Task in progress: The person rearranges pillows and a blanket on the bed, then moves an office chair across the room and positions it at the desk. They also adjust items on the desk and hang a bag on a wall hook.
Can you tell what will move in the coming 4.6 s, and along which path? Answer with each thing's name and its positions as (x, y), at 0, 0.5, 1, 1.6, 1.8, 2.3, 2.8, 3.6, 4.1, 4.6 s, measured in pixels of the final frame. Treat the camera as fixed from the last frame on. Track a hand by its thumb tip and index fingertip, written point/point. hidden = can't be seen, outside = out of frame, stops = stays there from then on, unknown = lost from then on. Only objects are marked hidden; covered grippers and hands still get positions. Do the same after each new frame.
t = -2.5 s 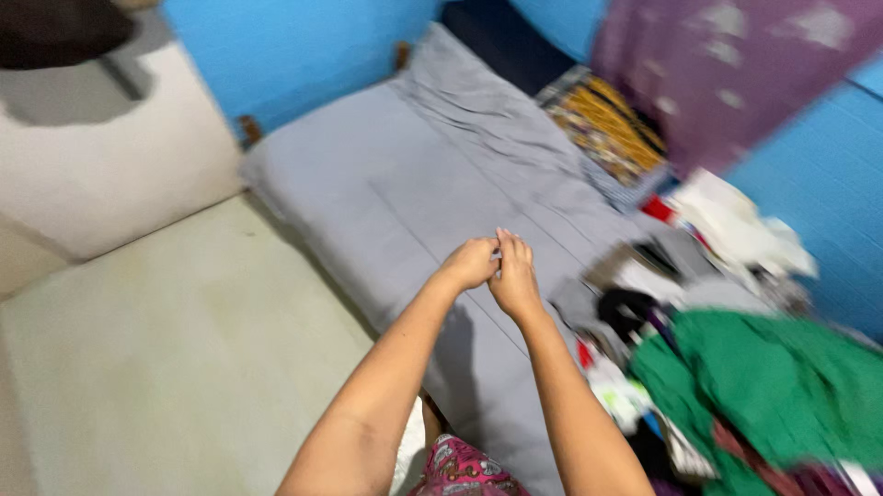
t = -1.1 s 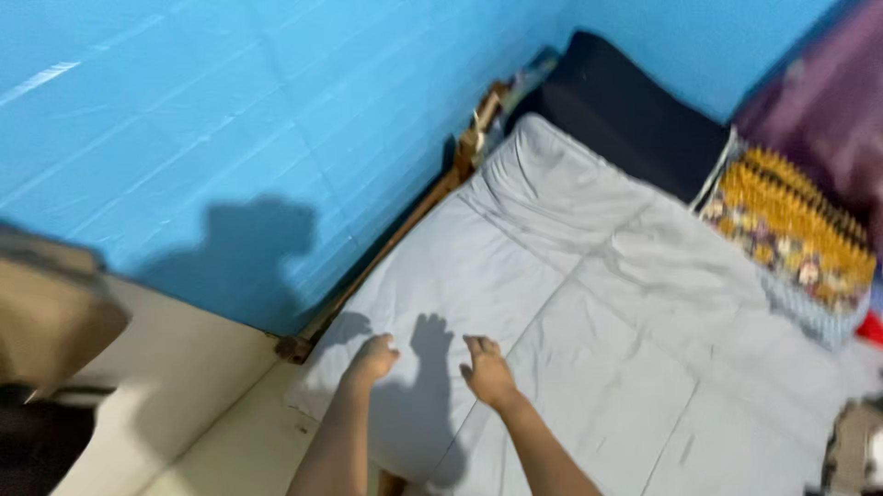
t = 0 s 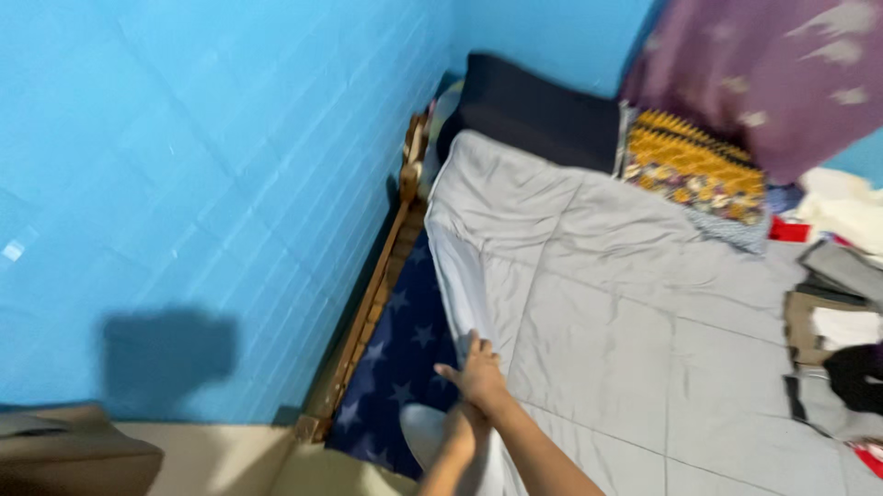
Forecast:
gray comforter with white underside: (621, 338) (710, 390) (806, 459) outside outside (874, 458) (769, 344) stops
navy star-print mattress pad with gray underside: (393, 365) (393, 365) (393, 365) (393, 365) (393, 365) (393, 365) (393, 365) (393, 365) (393, 365) (518, 329)
left hand: (502, 399)/(494, 386) (640, 369)/(614, 375) (859, 385)/(819, 362) outside outside outside outside (598, 433)/(586, 414) (448, 397)/(427, 391) (375, 410)/(340, 389)
right hand: (443, 369)/(474, 332) (687, 418)/(684, 387) outside outside outside outside outside (597, 457)/(580, 426) (486, 420)/(476, 392) (476, 432)/(471, 409)

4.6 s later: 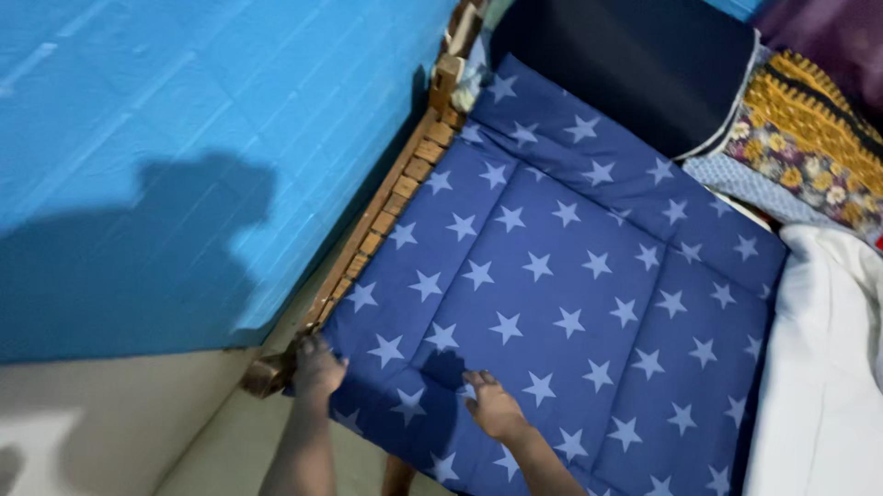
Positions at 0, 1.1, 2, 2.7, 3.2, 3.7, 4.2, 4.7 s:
navy star-print mattress pad with gray underside: (552, 296) (828, 409) outside outside hidden hidden hidden hidden
left hand: (351, 353)/(313, 320) outside outside outside outside outside outside outside
right hand: (468, 402)/(466, 373) (745, 460)/(736, 433) outside outside outside outside outside outside

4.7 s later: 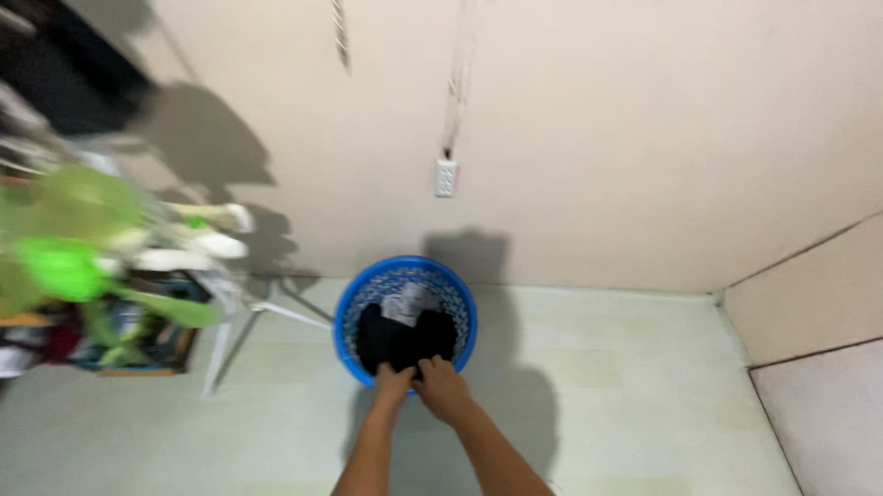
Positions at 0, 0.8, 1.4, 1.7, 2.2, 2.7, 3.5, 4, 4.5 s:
blue laundry basket with clothes: (406, 324) (408, 336) (570, 377) (655, 383) (612, 333) stops
white coat stand hung with cap, purse and green fan: (83, 193) (83, 193) (83, 193) (83, 193) (83, 193) (83, 193) (161, 88) (180, 60) (242, 75)
left hand: (415, 362)/(395, 359) (387, 393)/(366, 399) (523, 392)/(494, 382) (601, 399)/(594, 377) (584, 349)/(588, 341) (417, 228)/(419, 226) outside outside outside
right hand: (414, 385)/(423, 368) (435, 402)/(432, 391) (552, 433)/(558, 424) (635, 401)/(645, 392) (574, 350)/(582, 329) (428, 243)/(419, 228) (19, 8)/outside outside (99, 11)/(142, 12)

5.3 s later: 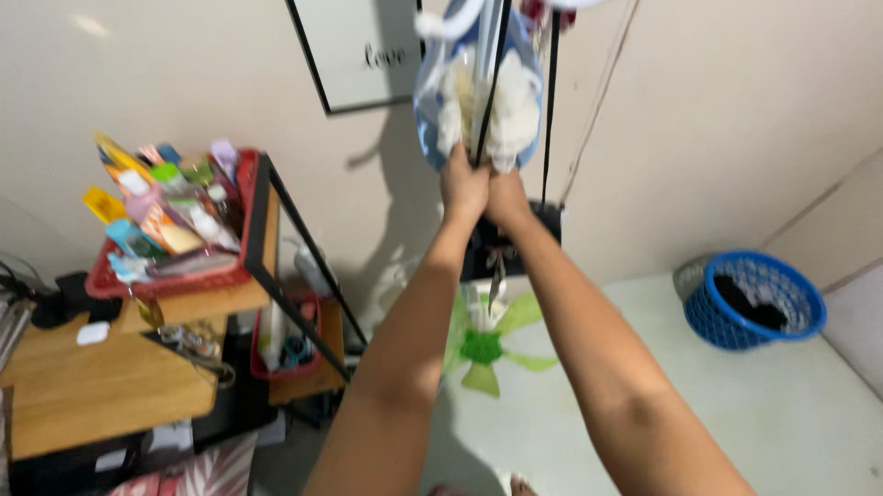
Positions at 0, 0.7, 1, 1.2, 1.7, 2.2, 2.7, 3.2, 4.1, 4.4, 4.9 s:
white coat stand hung with cap, purse and green fan: (487, 193) (572, 199) (672, 188) (734, 199) (845, 196) outside outside outside outside outside outside
left hand: (493, 159)/(473, 143) (597, 150)/(576, 129) (708, 156)/(688, 123) (777, 163)/(756, 134) outside/(871, 136) outside outside outside outside outside outside
right hand: (466, 178)/(473, 167) (560, 167)/(572, 156) (664, 166)/(673, 150) (730, 171)/(741, 152) (852, 158)/(862, 147) outside outside outside outside outside outside

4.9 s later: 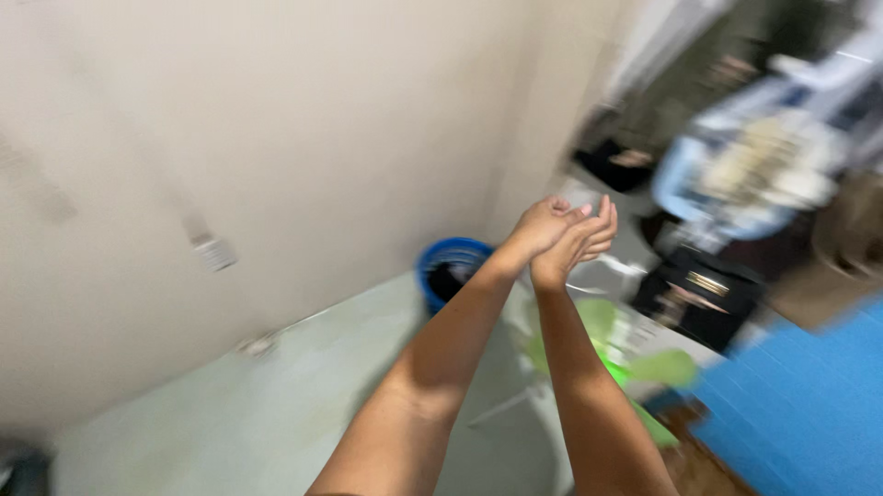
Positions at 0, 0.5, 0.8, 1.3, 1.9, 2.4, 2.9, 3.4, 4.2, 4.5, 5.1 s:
left hand: (590, 206)/(570, 205) (82, 265)/(73, 273) outside unknown
right hand: (568, 208)/(606, 200) (51, 286)/(82, 246) outside unknown

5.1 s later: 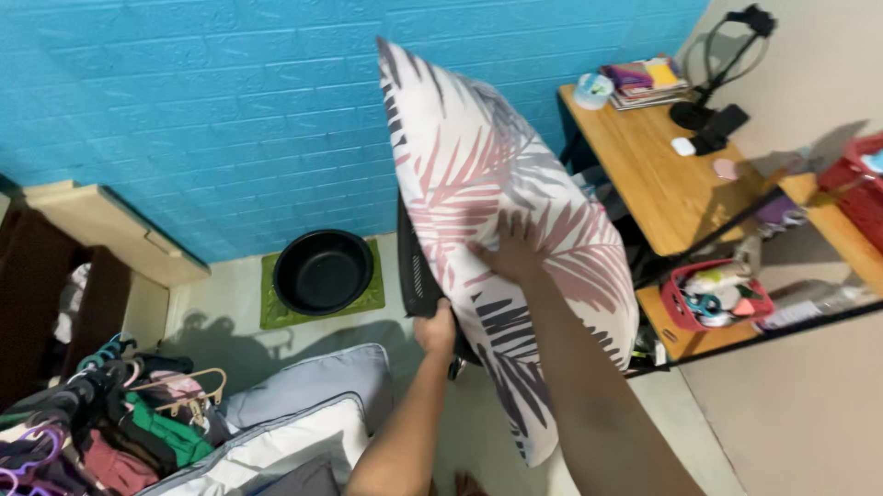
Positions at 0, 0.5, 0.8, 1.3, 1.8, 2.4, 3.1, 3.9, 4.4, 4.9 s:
black wheeled office chair: (421, 282) (431, 338) (444, 387) (490, 484) outside outside outside outside outside outside
large white leaf-print pillow: (510, 241) (522, 279) (532, 311) (566, 358) (610, 424) outside outside outside outside outside
left hand: (444, 300)/(431, 307) (447, 341)/(437, 341) (465, 366)/(453, 375) (500, 425)/(483, 435) (512, 473)/(517, 474) outside outside outside outside outside
right hand: (468, 248)/(504, 211) (474, 289)/(508, 247) (492, 319)/(523, 277) (519, 379)/(546, 332) (552, 444)/(584, 391) outside/(684, 480) outside outside outside outside

